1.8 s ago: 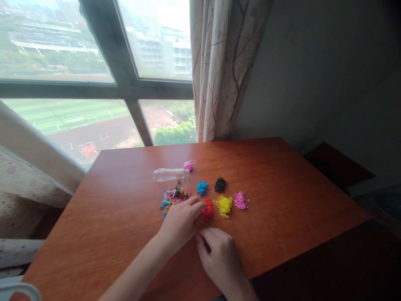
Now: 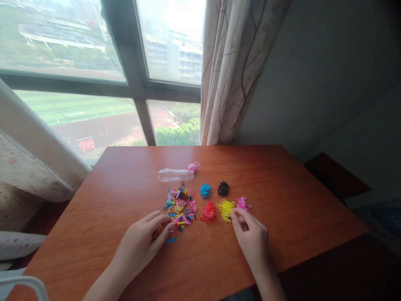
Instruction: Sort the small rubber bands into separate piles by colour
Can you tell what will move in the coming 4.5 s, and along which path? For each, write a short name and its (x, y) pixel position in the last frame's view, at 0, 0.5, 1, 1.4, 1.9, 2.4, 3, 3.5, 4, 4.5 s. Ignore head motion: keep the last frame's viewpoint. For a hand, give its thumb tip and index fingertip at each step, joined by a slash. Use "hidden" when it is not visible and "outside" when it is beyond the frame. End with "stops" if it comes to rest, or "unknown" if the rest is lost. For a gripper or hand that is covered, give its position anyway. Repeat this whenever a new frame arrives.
blue rubber band: (172, 240) (172, 240) (172, 240) (174, 240) (199, 197) (204, 188) hidden hidden hidden hidden
left hand: (172, 225)/(173, 228) (172, 224)/(173, 228) (166, 235)/(171, 235) (166, 241)/(173, 244) (195, 200)/(196, 202) (202, 189)/(201, 191) (172, 207)/(173, 206) (166, 218)/(170, 218) (167, 221)/(175, 220) (165, 220)/(171, 221)
right hand: (234, 215)/(232, 213) (234, 213)/(232, 211) (220, 226)/(212, 224) (191, 240)/(188, 243) (192, 242)/(188, 245) (192, 242)/(188, 244) (197, 234)/(190, 229) (196, 228)/(196, 215) (192, 228)/(187, 216) (179, 240)/(173, 241)

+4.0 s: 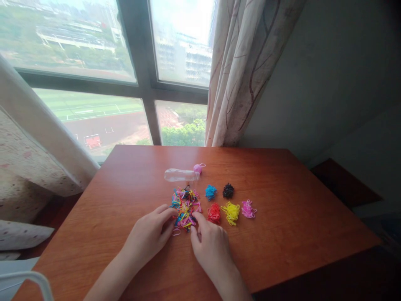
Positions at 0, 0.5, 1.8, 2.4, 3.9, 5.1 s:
pink rubber band: (176, 232) (176, 232) (250, 213) hidden hidden hidden
blue rubber band: hidden hidden hidden hidden (176, 220) (211, 188)
left hand: (173, 221)/(180, 220) (171, 219)/(176, 220) (171, 219)/(176, 219) (170, 220)/(174, 222) (173, 221)/(176, 224) (207, 188)/(209, 191)
right hand: (197, 229)/(192, 216) (184, 240)/(177, 241) (252, 216)/(249, 214) (200, 232)/(193, 233) (199, 233)/(192, 229) (197, 237)/(190, 236)

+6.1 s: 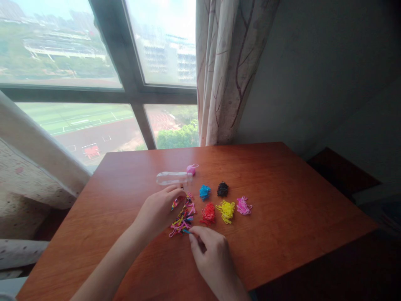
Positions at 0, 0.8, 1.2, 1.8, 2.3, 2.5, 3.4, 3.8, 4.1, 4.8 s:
blue rubber band: (186, 232) (210, 191) (211, 193) hidden hidden hidden hidden hidden hidden hidden
pink rubber band: hidden hidden hidden hidden hidden hidden (187, 225) (191, 225) (238, 208) hidden
left hand: (182, 201)/(184, 202) (164, 217)/(169, 219) (165, 217)/(169, 220) (163, 226)/(169, 227) (167, 237)/(171, 237) (166, 231)/(172, 235) stops
right hand: (195, 237)/(187, 235) (215, 191)/(213, 194) (216, 192)/(213, 196) (195, 228)/(190, 230) (187, 233)/(189, 239) (189, 232)/(188, 236) (192, 227)/(189, 233) (195, 228)/(192, 234) (239, 213)/(239, 214) (254, 209)/(253, 209)

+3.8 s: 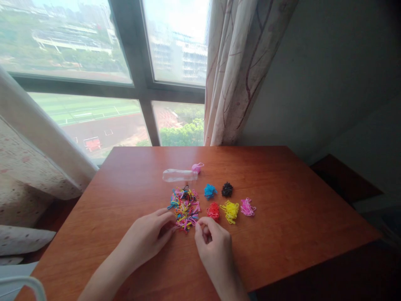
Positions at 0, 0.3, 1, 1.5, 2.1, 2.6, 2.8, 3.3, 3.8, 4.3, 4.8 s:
pink rubber band: (196, 222) (242, 208) hidden hidden hidden hidden hidden hidden hidden hidden hidden
red rubber band: hidden hidden hidden hidden hidden hidden hidden (181, 224) (203, 213) (210, 207) hidden
left hand: (173, 225)/(175, 228) (172, 226)/(176, 229) (171, 227)/(175, 231) (170, 226)/(175, 230) (172, 225)/(176, 228) (172, 226)/(175, 232) (169, 226)/(178, 226) (175, 229)/(179, 235) (198, 215)/(199, 219) (206, 211)/(206, 213) (172, 222)/(176, 224)
right hand: (200, 226)/(196, 232) (244, 213)/(242, 215) (258, 210)/(256, 211) (206, 230)/(200, 233) (198, 236)/(193, 241) (198, 236)/(194, 241) (198, 236)/(194, 241) (198, 237)/(193, 240) (198, 239)/(195, 244) (197, 239)/(193, 244) (197, 237)/(193, 240)

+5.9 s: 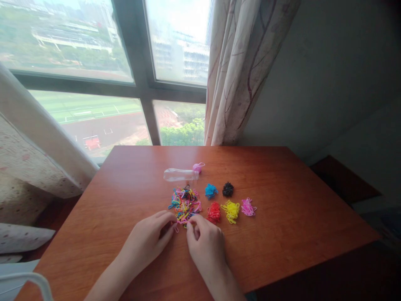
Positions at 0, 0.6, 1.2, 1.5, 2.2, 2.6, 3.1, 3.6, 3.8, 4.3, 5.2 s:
pink rubber band: (185, 222) (245, 211) (254, 210) (254, 210) hidden hidden hidden hidden hidden hidden hidden
black rubber band: hidden hidden hidden hidden hidden hidden hidden hidden (188, 229) (191, 226) (250, 208)
left hand: (173, 225)/(178, 228) (173, 225)/(177, 229) (173, 225)/(177, 228) (174, 225)/(177, 228) (169, 226)/(175, 227) (171, 227)/(176, 228) (170, 227)/(178, 226) (179, 230)/(185, 228) (179, 231)/(185, 233) (174, 227)/(180, 227) (175, 226)/(176, 229)
right hand: (193, 224)/(189, 228) (248, 216)/(247, 218) (258, 211)/(255, 212) (260, 212)/(257, 211) (197, 233)/(192, 230) (194, 230)/(189, 233) (194, 230)/(189, 231) (194, 233)/(188, 232) (194, 233)/(188, 232) (196, 229)/(191, 230) (252, 210)/(251, 209)

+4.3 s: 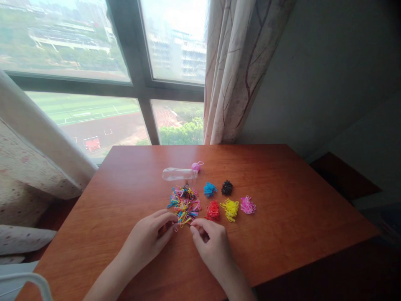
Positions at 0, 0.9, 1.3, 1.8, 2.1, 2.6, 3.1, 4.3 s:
black rubber band: (190, 225) (249, 206) (243, 198) (231, 188) hidden hidden hidden hidden
blue rubber band: hidden hidden hidden hidden (182, 219) (205, 188) (214, 185) hidden
left hand: (173, 226)/(179, 226) (174, 225)/(175, 228) (173, 225)/(176, 227) (172, 225)/(176, 226) (176, 220)/(182, 223) (203, 192)/(201, 194) (211, 182)/(212, 185) (178, 201)/(181, 203)
right hand: (195, 228)/(190, 228) (251, 208)/(250, 207) (246, 200)/(244, 200) (235, 190)/(232, 189) (228, 204)/(223, 204) (201, 239)/(193, 242) (200, 240)/(194, 244) (201, 237)/(194, 240)

